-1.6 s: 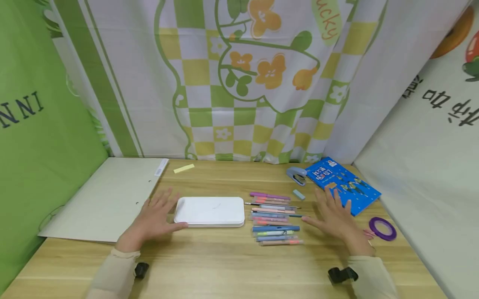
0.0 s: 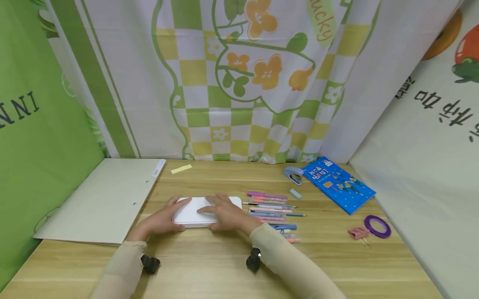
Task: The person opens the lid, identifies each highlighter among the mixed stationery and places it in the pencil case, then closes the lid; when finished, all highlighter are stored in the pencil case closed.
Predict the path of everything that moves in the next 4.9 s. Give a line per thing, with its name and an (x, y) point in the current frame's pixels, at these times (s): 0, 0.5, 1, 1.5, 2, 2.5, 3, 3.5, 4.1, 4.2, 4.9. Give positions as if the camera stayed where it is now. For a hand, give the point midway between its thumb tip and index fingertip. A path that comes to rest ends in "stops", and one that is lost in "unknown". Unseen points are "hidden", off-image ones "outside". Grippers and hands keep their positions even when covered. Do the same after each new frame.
white hinged pencil case: (207, 212) (206, 212) (206, 212) (207, 211) (208, 203) stops
pale pink highlighter: (269, 199) (269, 199) (269, 199) (269, 199) (269, 199) (269, 199) (269, 199) (269, 199) (268, 198) (268, 198) (248, 198)
left hand: (192, 211) (191, 212) (189, 210) (182, 205) (184, 207) stops
right hand: (208, 218) (208, 218) (209, 215) (230, 196) (239, 172) (246, 169) (273, 185) (276, 194) (275, 197) (275, 197) (253, 198)

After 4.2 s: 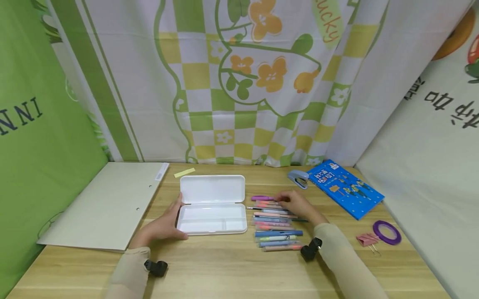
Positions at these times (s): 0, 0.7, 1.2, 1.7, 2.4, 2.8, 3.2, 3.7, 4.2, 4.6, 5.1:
pale pink highlighter: (272, 203) (252, 203) (218, 213) (213, 217) stops
orange-capped highlighter: (272, 206) (272, 206) (272, 206) (272, 206) (272, 206) (272, 206) (272, 206) (272, 206) (269, 202) (241, 206) (218, 212)
right hand: (279, 201) (258, 202) (225, 212) (222, 215) (249, 204) (276, 200) (282, 203) (281, 204) (276, 202) (249, 205) (227, 210)

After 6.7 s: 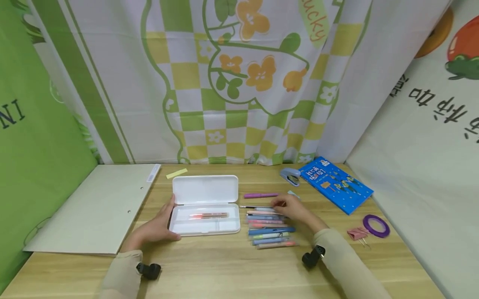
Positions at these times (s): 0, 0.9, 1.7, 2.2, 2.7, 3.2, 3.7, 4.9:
pale lavender highlighter: (272, 209) (271, 207) (218, 207) (209, 211) stops
right hand: (275, 206) (275, 205) (225, 205) (214, 208) (216, 208) (235, 203) (271, 204) (272, 205)

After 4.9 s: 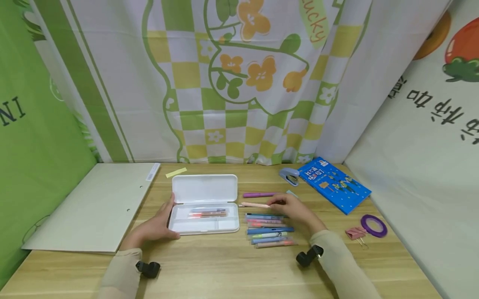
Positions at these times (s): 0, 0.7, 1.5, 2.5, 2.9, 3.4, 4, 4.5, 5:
peach highlighter: (262, 206) (218, 208) (207, 214) stops
light blue highlighter: (264, 217) (264, 217) (264, 217) (264, 217) (264, 217) (264, 217) (242, 210) (195, 221) (192, 228)
right hand: (271, 205) (225, 206) (216, 212) (257, 204) (274, 214) (272, 216) (252, 209) (208, 219) (203, 225)

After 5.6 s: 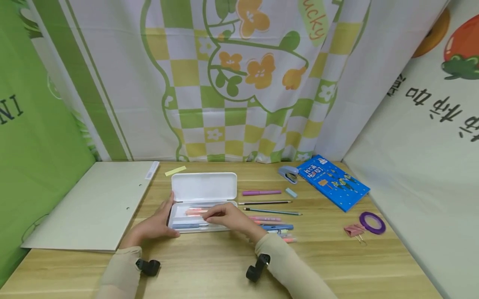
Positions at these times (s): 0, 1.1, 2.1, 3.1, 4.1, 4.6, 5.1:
pink highlighter: (264, 218) (265, 219) (230, 209) (196, 222) stops
right hand: (210, 218) (272, 216) (242, 209) (205, 220) (251, 212) (273, 219) (266, 213)

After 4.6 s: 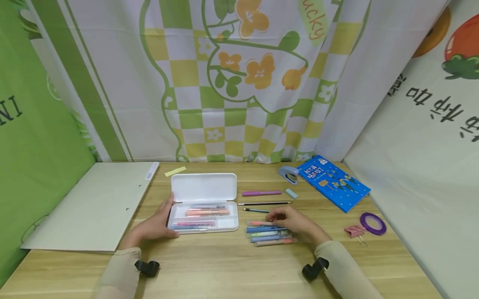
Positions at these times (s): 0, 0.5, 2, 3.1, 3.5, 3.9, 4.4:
coral-capped highlighter: (266, 223) (262, 215) (208, 207) stops
right hand: (272, 220) (266, 214) (224, 201) (276, 223) (276, 224) (275, 228) (274, 229)

